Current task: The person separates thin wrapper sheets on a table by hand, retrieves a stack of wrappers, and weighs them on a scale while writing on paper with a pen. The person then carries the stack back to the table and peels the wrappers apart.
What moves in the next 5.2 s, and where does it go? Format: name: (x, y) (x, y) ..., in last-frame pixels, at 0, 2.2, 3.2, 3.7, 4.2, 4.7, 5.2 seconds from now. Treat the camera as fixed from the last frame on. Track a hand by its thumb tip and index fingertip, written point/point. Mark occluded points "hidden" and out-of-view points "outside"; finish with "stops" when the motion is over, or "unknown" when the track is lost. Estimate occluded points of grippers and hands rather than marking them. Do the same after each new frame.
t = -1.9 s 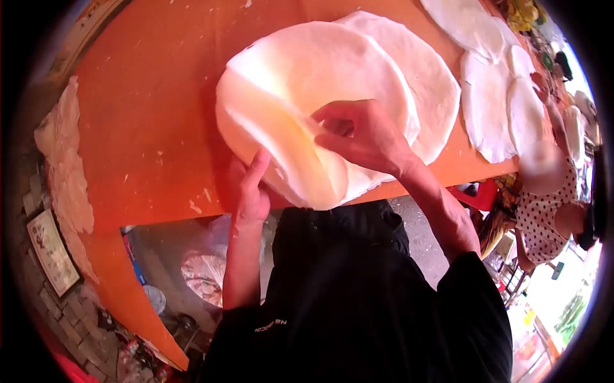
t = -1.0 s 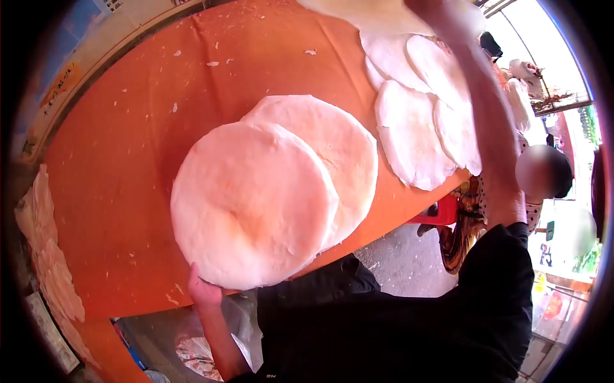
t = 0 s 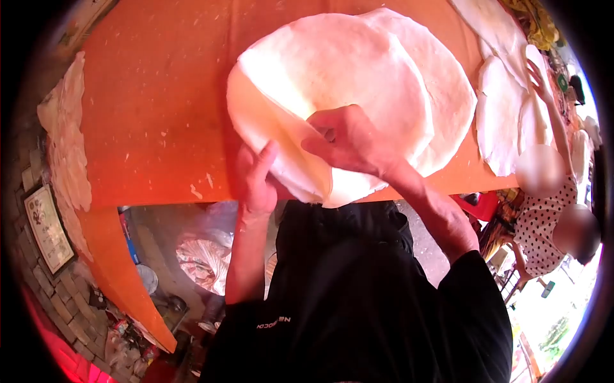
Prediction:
thin stack of round wrappers: (326, 110) (334, 108) (315, 134) (338, 104) (328, 113) (315, 122) (318, 119)
round white wrapper sheet: (331, 91) (453, 15) stops
round white wrapper sheet: hidden (512, 15) (478, 5) (478, 5) (478, 5) (495, 13) (491, 29)
round white wrapper sheet: hidden (334, 108) (358, 73) outside outside stops
left hand: (267, 147)/(262, 124) (251, 158)/(256, 141) (269, 153)/(260, 131) (269, 152)/(262, 135) (260, 157)/(256, 143) (254, 159)/(257, 150) (249, 160)/(252, 152)

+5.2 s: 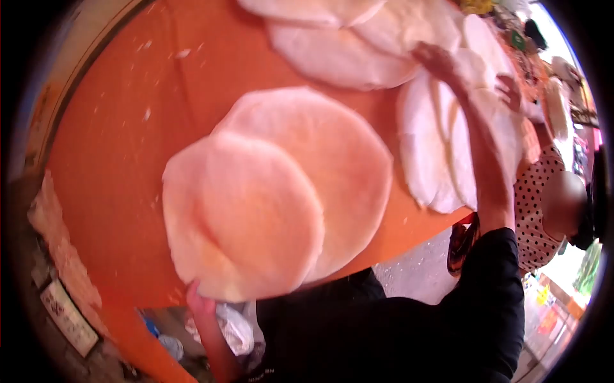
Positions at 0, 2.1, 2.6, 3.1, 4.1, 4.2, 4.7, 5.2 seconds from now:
thin stack of round wrappers: (243, 217) (238, 220) (232, 230) (243, 224) (238, 231) (232, 236) (203, 288) (212, 219)
round white wrapper sheet: hidden (207, 175) (260, 61) (292, 116) (292, 116) (292, 116) hidden hidden
round white wrapper sheet: hidden hidden hidden (241, 227) (239, 229) (236, 229) (215, 259) hidden
left hand: (194, 279)/(197, 267) (198, 272)/(192, 254) (186, 288)/(186, 263) (195, 278)/(193, 262) (192, 278)/(186, 263) (187, 281)/(185, 265) (166, 308)/(164, 283) (177, 269)/(189, 244)
right hand: (415, 52)/(419, 43) outside (310, 66)/(316, 64) unknown

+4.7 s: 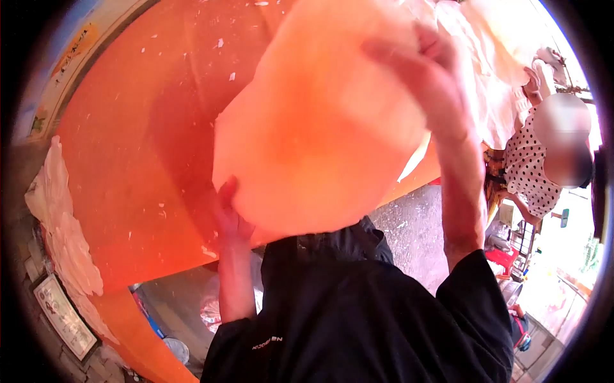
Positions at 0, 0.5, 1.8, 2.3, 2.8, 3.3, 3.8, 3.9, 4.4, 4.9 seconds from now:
thin stack of round wrappers: (288, 172) (302, 106) (294, 135) (296, 132) (302, 136) (302, 136) (292, 158) hidden hidden hidden
thick stack of round wrappers: (401, 92) (401, 92) (401, 92) (401, 92) (401, 92) (401, 92) (401, 92) (401, 92) (401, 92) (370, 103)
round white wrapper sheet: hidden (298, 102) (324, 55) hidden hidden hidden hidden hidden hidden hidden
round white wrapper sheet: hidden hidden hidden hidden hidden (298, 161) (305, 149) (338, 107) (461, 85) (461, 85)
left hand: (241, 189)/(242, 158) (260, 147)/(271, 130) (252, 165)/(250, 156) (229, 165)/(247, 146) (263, 161)/(256, 154) (245, 175)/(228, 167) (258, 160)/(257, 155) (249, 155)/(249, 147) (288, 141)/(291, 144) (313, 134)/(316, 125)
right hand: (371, 42)/(366, 47) (301, 170)/(295, 133) (368, 32)/(376, 33) (307, 56)/(312, 40) outside (397, 85)/(398, 65) (359, 96)/(362, 87) (392, 73)/(390, 66) (491, 115)/(509, 118) (366, 178)/(369, 145)

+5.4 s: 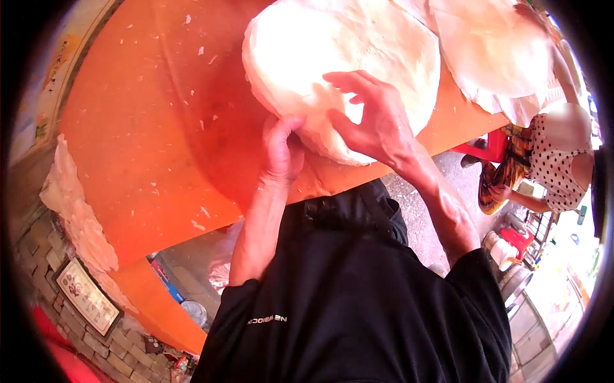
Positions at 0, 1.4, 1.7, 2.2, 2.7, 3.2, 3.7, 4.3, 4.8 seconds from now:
thick stack of round wrappers: (341, 72) (155, 187) (154, 194) (191, 154) (168, 165) (121, 209) (159, 194) (174, 172) (108, 216)
round white wrapper sheet: hidden (175, 165) (182, 158) (307, 35) (310, 54) (310, 54) (310, 54) (310, 54) hidden
round white wrapper sheet: hidden hidden hidden (196, 149) (196, 149) (185, 152) (191, 130) (400, 50) (400, 50)
round white wrapper sheet: hidden hidden hidden hidden hidden hidden hidden (183, 164) (174, 155)
left hand: (291, 114)/(299, 99) (168, 205)/(170, 177) (173, 205)/(172, 176) (147, 196)/(153, 180) (146, 220)/(147, 191) (144, 222)/(142, 199) (136, 212)/(142, 197) (138, 218)/(145, 200) (128, 225)/(126, 199)
right hand: (326, 118)/(329, 78) (180, 228)/(175, 193) (192, 191)/(195, 171) unknown

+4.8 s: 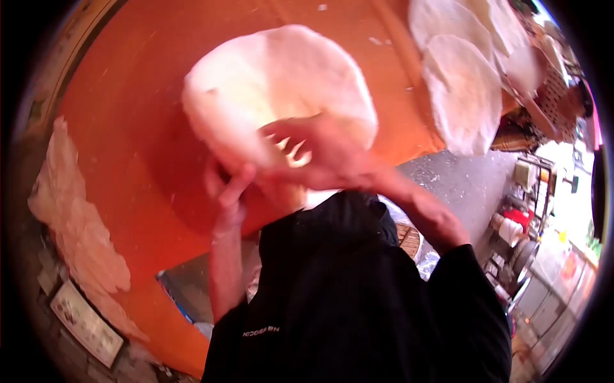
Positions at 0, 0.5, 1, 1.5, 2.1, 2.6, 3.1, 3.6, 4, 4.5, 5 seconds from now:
thick stack of round wrappers: (280, 107) (267, 133) (281, 119) (289, 102) (273, 129) (277, 121) (310, 108) (309, 111) (294, 110) (274, 121) (280, 114)
round white wrapper sheet: (280, 103) (291, 93) outside outside stops
round white wrapper sheet: hidden hidden (281, 119) (282, 104) (349, 31) (473, 38) (456, 80) (456, 80) (456, 80) (456, 80) hidden
round white wrapper sheet: hidden hidden hidden hidden hidden (277, 121) (282, 110) (288, 111) (285, 109) (273, 113) (285, 103)
left hand: (246, 166)/(230, 134) (225, 176)/(219, 155) (221, 181)/(219, 164) (236, 180)/(227, 146) (226, 183)/(226, 165) (217, 183)/(224, 165) (242, 177)/(233, 147) (240, 177)/(233, 148) (228, 182)/(230, 166) (243, 175)/(235, 154) (226, 191)/(222, 170)
right hand: (275, 172)/(273, 134) (294, 121)/(305, 124) unknown

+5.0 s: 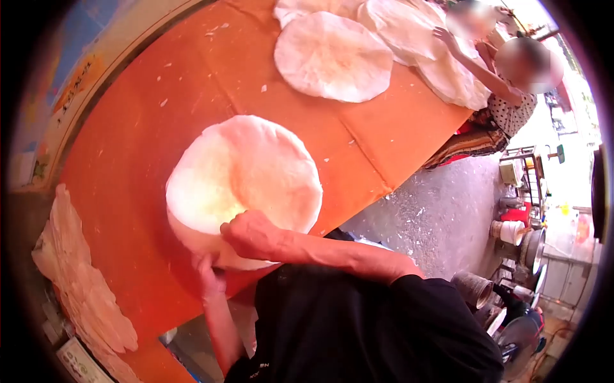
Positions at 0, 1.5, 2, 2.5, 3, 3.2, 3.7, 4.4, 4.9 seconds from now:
thick stack of round wrappers: (244, 190) (232, 200) (229, 204) (227, 205) (240, 193) (234, 212) (233, 205) (210, 217) (232, 211)
round white wrapper sheet: (245, 180) (375, 103) hidden hidden hidden hidden hidden hidden hidden
round white wrapper sheet: hidden (230, 192) (224, 197) (222, 204) (239, 185) (236, 175) (381, 45) (317, 125) hidden
round white wrapper sheet: hidden hidden hidden hidden hidden hidden (233, 205) (230, 198) (270, 125)
left hand: (209, 256)/(204, 240) (222, 243)/(211, 216) (214, 238)/(205, 222) (209, 235)/(205, 221) (212, 244)/(206, 230) (199, 257)/(198, 241) (196, 267)/(195, 248) (202, 256)/(196, 232) (199, 270)/(200, 254)
right hand: (236, 237)/(240, 235) (242, 230)/(242, 219) (233, 230)/(239, 227) (225, 242)/(236, 238) (233, 241)/(231, 236) (263, 182)/(255, 176) (422, 37)/(415, 33) (225, 243)/(225, 234) (299, 96)/(294, 98)

